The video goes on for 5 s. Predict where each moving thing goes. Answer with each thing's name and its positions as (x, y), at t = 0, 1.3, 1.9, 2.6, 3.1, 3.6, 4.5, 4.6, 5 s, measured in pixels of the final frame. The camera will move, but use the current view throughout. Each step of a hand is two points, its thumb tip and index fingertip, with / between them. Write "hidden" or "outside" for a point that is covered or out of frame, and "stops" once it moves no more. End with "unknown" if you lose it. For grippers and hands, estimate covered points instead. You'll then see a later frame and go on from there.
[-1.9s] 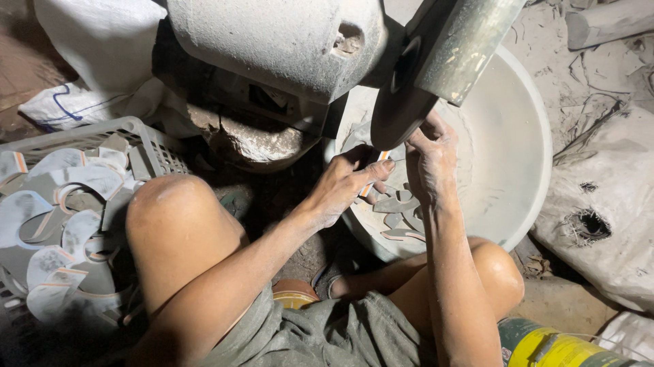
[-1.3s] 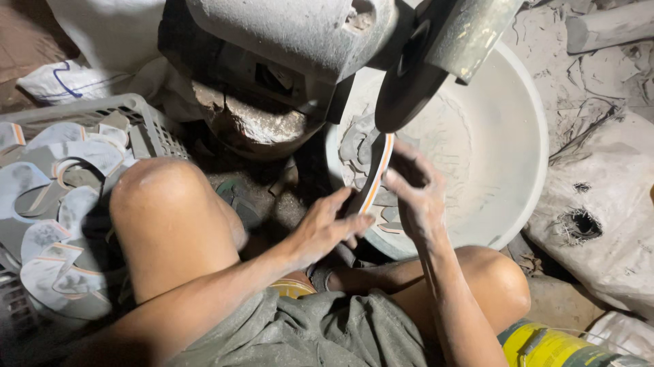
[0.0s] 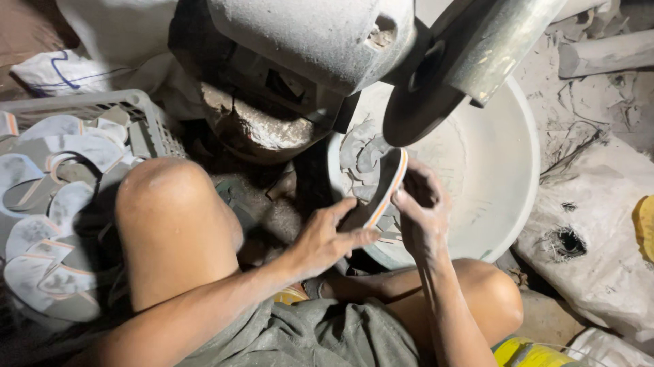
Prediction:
curved grey cutout with orange-striped edge: (386, 189) (382, 208) (398, 173) (378, 169) (382, 194) (406, 155) (402, 156) (399, 157) (371, 179)
left hand: (377, 232)/(361, 196) (368, 241)/(359, 201) (385, 178)/(388, 170) (371, 169)/(381, 177) (362, 196)/(372, 193) (407, 196)/(401, 168) (402, 184)/(403, 179) (398, 188)/(393, 171) (363, 220)/(363, 218)
right hand: (399, 193)/(405, 159) (407, 210)/(414, 176) (432, 158)/(434, 128) (406, 147)/(413, 124) (410, 187)/(419, 157) (425, 150)/(439, 122) (419, 136)/(435, 105) (411, 141)/(424, 115) (376, 178)/(383, 160)

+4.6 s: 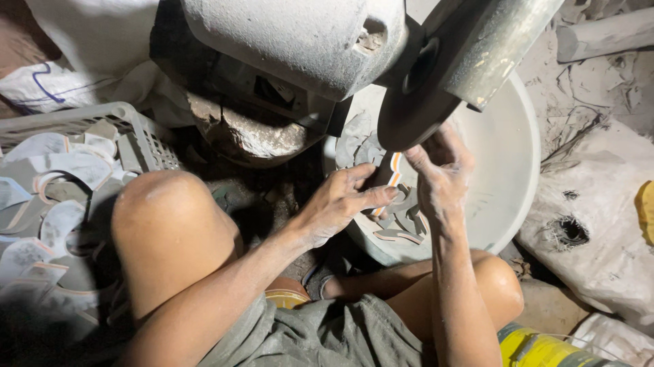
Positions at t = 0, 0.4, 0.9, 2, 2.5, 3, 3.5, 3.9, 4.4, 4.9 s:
curved grey cutout with orange-striped edge: (392, 161) (365, 184) (392, 164) (351, 188) (180, 104) (69, 229) stops
curved grey cutout with orange-striped edge: hidden hidden hidden hidden hidden (342, 151) (388, 190) (398, 175) (385, 158) (385, 153)
left hand: (391, 198)/(385, 178) (357, 230)/(358, 225) (387, 219)/(377, 185) (339, 238)/(325, 216) (167, 172)/(148, 139) (58, 227)/(3, 214) (359, 225)/(361, 176) (391, 216)/(382, 180) (389, 181)/(377, 169) (392, 168)/(385, 165)
right hand: (402, 147)/(416, 120) (368, 185)/(375, 166) (405, 169)/(420, 136) (367, 201)/(378, 169) (363, 190)/(364, 180) (334, 161)/(339, 151) (415, 198)/(419, 176) (432, 146)/(419, 135) (410, 137)/(409, 114) (407, 131)/(408, 120)

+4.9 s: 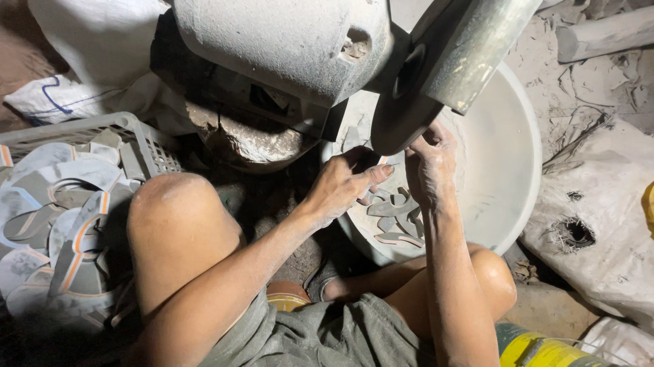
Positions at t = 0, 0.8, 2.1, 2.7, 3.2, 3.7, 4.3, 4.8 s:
curved grey cutout with orange-striped edge: (382, 157) (360, 209) (370, 208) (399, 182) (392, 163) (388, 158) (368, 177) (372, 178)
left hand: (389, 173)/(384, 168) (353, 250)/(338, 218) (359, 258)/(347, 211) (371, 211)/(376, 203) (392, 199)/(391, 179) (389, 187)/(393, 184) (359, 217)/(358, 199) (365, 232)/(359, 209)
right hand: (404, 134)/(405, 124) (372, 208)/(373, 177) (381, 218)/(388, 181) (419, 180)/(427, 155) (407, 150)/(422, 115) (400, 136)/(418, 102) (373, 170)/(379, 147) (389, 186)/(398, 159)

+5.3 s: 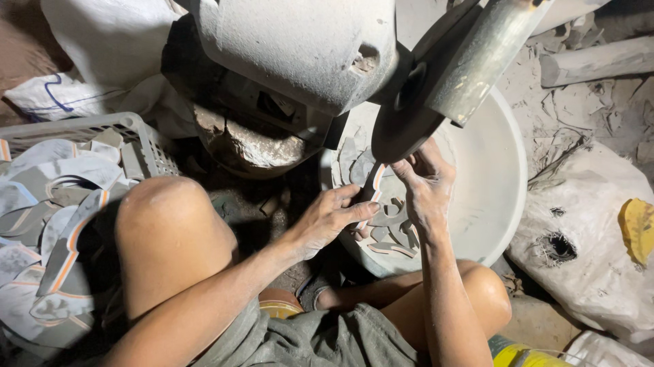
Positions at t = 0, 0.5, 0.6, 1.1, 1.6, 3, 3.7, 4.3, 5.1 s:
curved grey cutout with orange-striped edge: (375, 177) (357, 199) (363, 194) (388, 177) (265, 157) (65, 220) stops
curved grey cutout with orange-striped edge: hidden hidden hidden hidden hidden (401, 188) (388, 166) (385, 166) (382, 207)
left hand: (373, 209)/(369, 200) (350, 250)/(343, 231) (354, 245)/(348, 222) (385, 214)/(381, 198) (252, 190)/(248, 162) (384, 237)/(379, 200) (400, 189)/(387, 171) (397, 185)/(385, 169) (377, 246)/(362, 211)
right hand: (390, 161)/(396, 144) (379, 207)/(389, 176) (384, 204)/(395, 173) (409, 164)/(422, 137) (368, 175)/(372, 161) (437, 172)/(425, 161) (412, 144)/(412, 126) (407, 145)/(410, 132) (402, 203)/(402, 165)

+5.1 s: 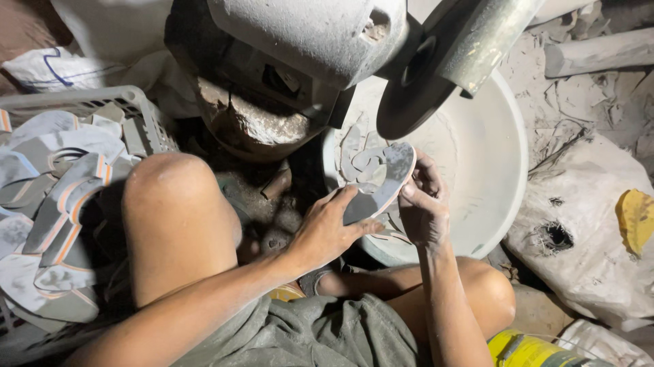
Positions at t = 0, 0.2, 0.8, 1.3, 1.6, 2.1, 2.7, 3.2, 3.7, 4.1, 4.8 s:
curved grey cutout with orange-striped edge: (386, 190) (394, 160) (363, 176) (403, 192) (421, 194) (416, 133) (372, 101) (371, 126) (361, 160) (382, 136) (354, 167)
left hand: (380, 227)/(365, 193) (393, 191)/(368, 161) (366, 227)/(348, 188) (374, 203)/(367, 175) (369, 190)/(375, 192) (406, 187)/(408, 174) (404, 166)/(408, 164) (384, 185)/(371, 164) (368, 220)/(366, 197) (387, 189)/(374, 170) (352, 222)/(349, 210)
right hand: (406, 185)/(408, 148) (413, 155)/(414, 130) (382, 186)/(391, 155) (416, 188)/(425, 163) (429, 180)/(437, 154) (426, 139)/(441, 109) (420, 117)/(441, 85) (403, 137)/(418, 110) (392, 178)/(405, 153) (410, 138)/(422, 114) (382, 181)/(393, 153)

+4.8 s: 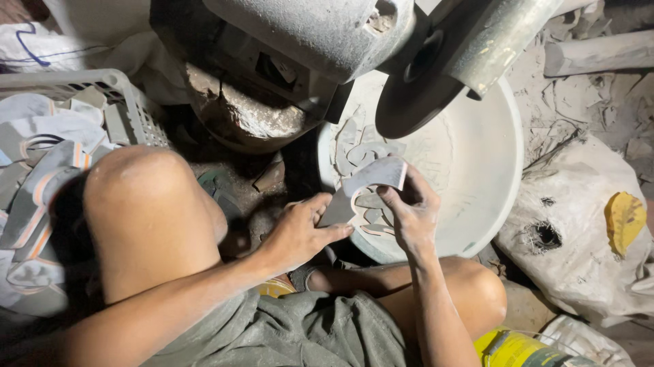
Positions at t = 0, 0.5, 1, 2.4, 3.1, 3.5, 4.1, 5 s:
curved grey cutout with orange-striped edge: (358, 181) (391, 153) (374, 141) (403, 167) (76, 186) stops
curved grey cutout with orange-striped edge: hidden hidden hidden hidden (354, 168) (366, 177) (405, 165) (386, 151)
left hand: (348, 229)/(344, 215) (396, 195)/(380, 164) (393, 182)/(391, 173) (363, 210)/(354, 194) (60, 217)/outside (317, 238)/(315, 205) (387, 203)/(386, 168) (393, 160)/(386, 164)
right hand: (379, 187)/(391, 158) (421, 150)/(444, 116) (419, 131)/(439, 102) (405, 159)/(410, 142) (333, 180)/(349, 167) (389, 185)/(387, 180) (433, 148)/(427, 128) (410, 131)/(413, 119)

